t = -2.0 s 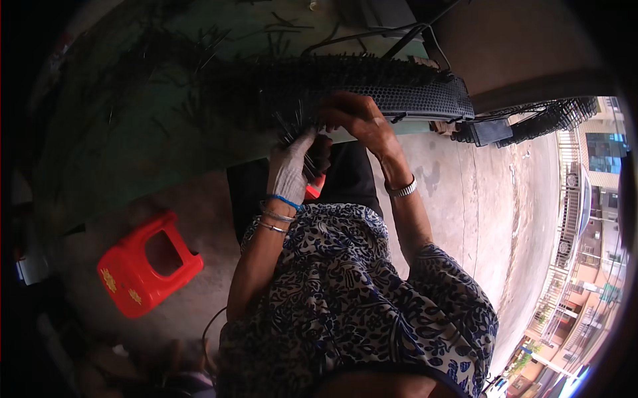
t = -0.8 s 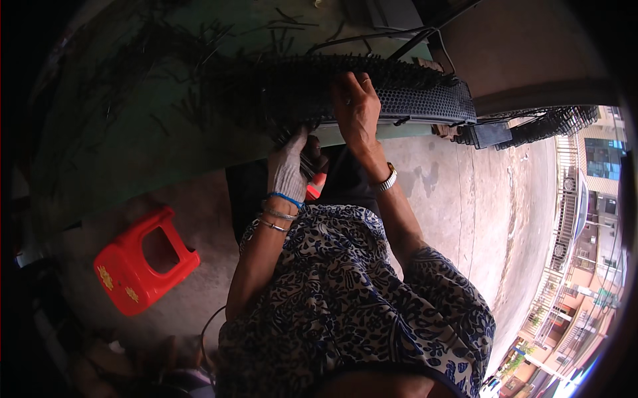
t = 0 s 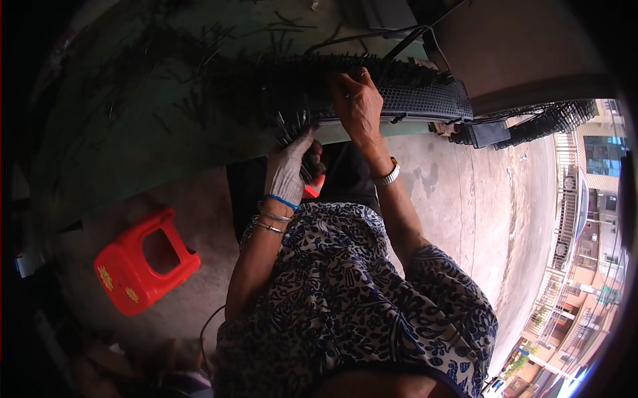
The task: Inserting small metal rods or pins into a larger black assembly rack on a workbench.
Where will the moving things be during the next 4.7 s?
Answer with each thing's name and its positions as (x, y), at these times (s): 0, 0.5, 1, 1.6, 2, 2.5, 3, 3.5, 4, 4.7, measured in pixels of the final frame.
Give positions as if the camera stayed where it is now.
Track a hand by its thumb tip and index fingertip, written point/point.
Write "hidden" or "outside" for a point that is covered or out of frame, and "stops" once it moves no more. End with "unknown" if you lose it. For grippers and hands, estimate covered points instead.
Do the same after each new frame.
bundle of thin dark metal pins: (298, 137) (295, 135) (295, 136) (299, 142) (296, 143) (291, 140) (290, 140) (293, 135) (291, 135) (289, 147)
left hand: (309, 126)/(310, 137) (314, 132)/(314, 142) (311, 128)/(316, 131) (307, 121)/(316, 128) (300, 126)/(309, 132) (299, 125)/(307, 139) (301, 127)/(308, 133) (308, 130)/(321, 131) (306, 129)/(318, 137) (292, 124)/(302, 129)
right hand: (334, 81)/(335, 73) (327, 84)/(326, 73) (316, 107)/(315, 106) (349, 72)/(352, 70) (343, 71)/(347, 71) (324, 77)/(324, 71) (319, 77)/(324, 66) (314, 113)/(308, 109) (316, 111)/(308, 107) (339, 70)/(341, 66)

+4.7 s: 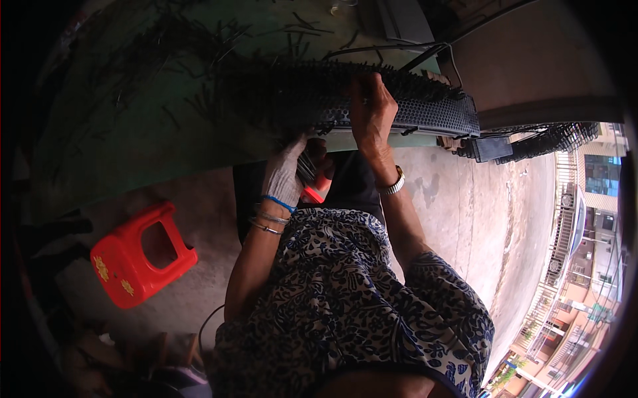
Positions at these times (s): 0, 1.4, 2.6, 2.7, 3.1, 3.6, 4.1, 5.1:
left hand: (305, 130)/(314, 135) (310, 134)/(317, 138) (310, 142)/(316, 144) (305, 141)/(311, 141) (296, 135)/(308, 137) (297, 138)/(307, 137) (297, 137)/(305, 139) (297, 133)/(306, 140)
right hand: (356, 80)/(359, 76) (322, 122)/(318, 121) (337, 100)/(334, 101) (341, 96)/(338, 96) (349, 77)/(352, 74) (344, 84)/(345, 79) (338, 88)/(339, 83) (340, 80)/(342, 78)

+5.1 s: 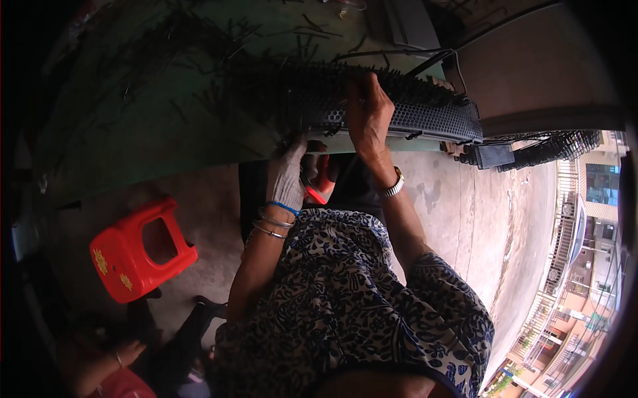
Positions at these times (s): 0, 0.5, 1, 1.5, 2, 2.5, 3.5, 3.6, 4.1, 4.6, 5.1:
left hand: (304, 132)/(313, 139) (307, 135)/(315, 137) (308, 136)/(316, 134) (302, 131)/(313, 132) (300, 131)/(314, 137) (292, 131)/(304, 134) (290, 132)/(302, 135) (290, 132)/(303, 134) (300, 135)/(311, 138) (297, 134)/(311, 137) (302, 135)/(316, 142)
right hand: (349, 82)/(351, 80) (333, 88)/(336, 83) (329, 95)/(333, 86) (346, 76)/(349, 73) (318, 105)/(314, 96) (331, 97)/(329, 96) (317, 84)/(314, 75) (317, 84)/(315, 74) (300, 123)/(300, 115) (323, 72)/(324, 70) (304, 107)/(301, 98)

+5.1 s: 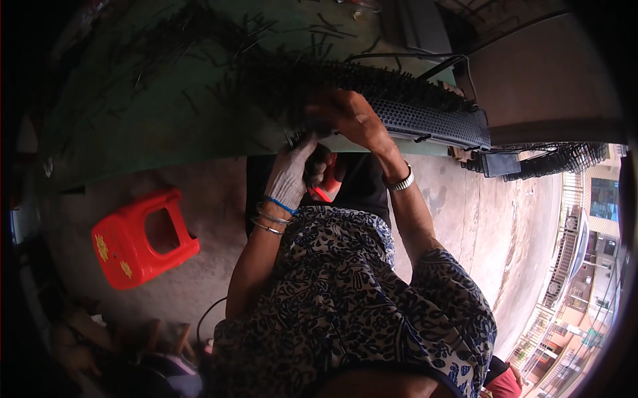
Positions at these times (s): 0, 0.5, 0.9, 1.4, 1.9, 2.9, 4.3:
bundle of thin dark metal pins: (300, 141) (298, 146) (307, 157) (303, 142) (306, 145) (314, 142) (296, 146)
left hand: (315, 131)/(328, 140) (307, 133)/(318, 138) (311, 132)/(327, 137) (320, 135)/(334, 140) (322, 133)/(332, 147) (330, 140)/(339, 142) (311, 144)/(314, 153)
right hand: (318, 104)/(316, 95) (341, 83)/(341, 82) (338, 77)/(341, 76) (324, 88)/(323, 79) (324, 81)/(326, 76) (330, 113)/(327, 107) (321, 91)/(327, 88)

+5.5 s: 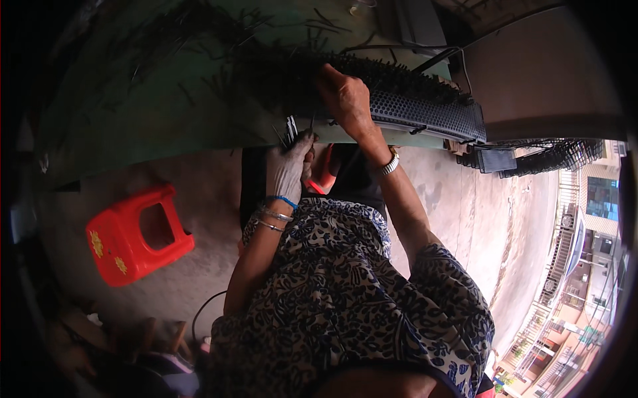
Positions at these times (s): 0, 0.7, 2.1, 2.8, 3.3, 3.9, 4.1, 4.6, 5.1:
bundle of thin dark metal pins: (294, 135) (298, 129) (306, 127) (304, 127) (308, 136) (307, 125) (305, 130) (294, 133) (288, 132)
left hand: (309, 134)/(314, 142) (311, 126)/(321, 129) (319, 123)/(328, 131) (317, 125)/(324, 125) (317, 123)/(322, 124) (316, 127)/(324, 126) (320, 127)/(326, 126) (303, 127)/(311, 129) (296, 126)/(310, 128)
right hand: (318, 78)/(326, 77) (343, 65)/(346, 62) (356, 75)/(355, 76) (330, 101)/(326, 93) (357, 69)/(362, 68) (334, 80)/(339, 73) (325, 104)/(321, 98) (326, 68)/(332, 63) (313, 73)/(313, 66)

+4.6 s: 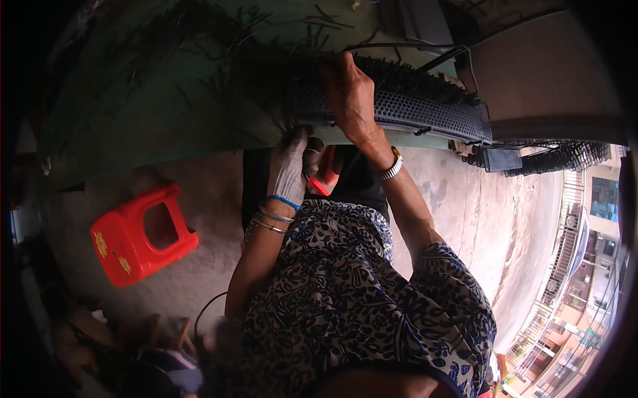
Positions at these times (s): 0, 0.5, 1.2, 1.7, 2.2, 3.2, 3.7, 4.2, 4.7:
bundle of thin dark metal pins: (295, 135) (289, 135) (298, 136) (299, 134) (303, 132) (303, 132) (323, 135) (314, 132) (313, 132)
left hand: (303, 130)/(312, 131) (297, 129)/(312, 130) (308, 129)/(322, 130) (312, 128)/(325, 128) (314, 129)/(328, 128) (309, 126)/(327, 132) (324, 128)/(331, 130) (314, 130)/(325, 130) (312, 133)/(324, 130)
right hand: (326, 69)/(333, 63) (313, 74)/(314, 67) (320, 111)/(311, 106) (325, 67)/(328, 61) (312, 76)/(314, 69) (341, 97)/(339, 96) (343, 72)/(344, 71) (318, 76)/(321, 71) (327, 77)/(328, 70)

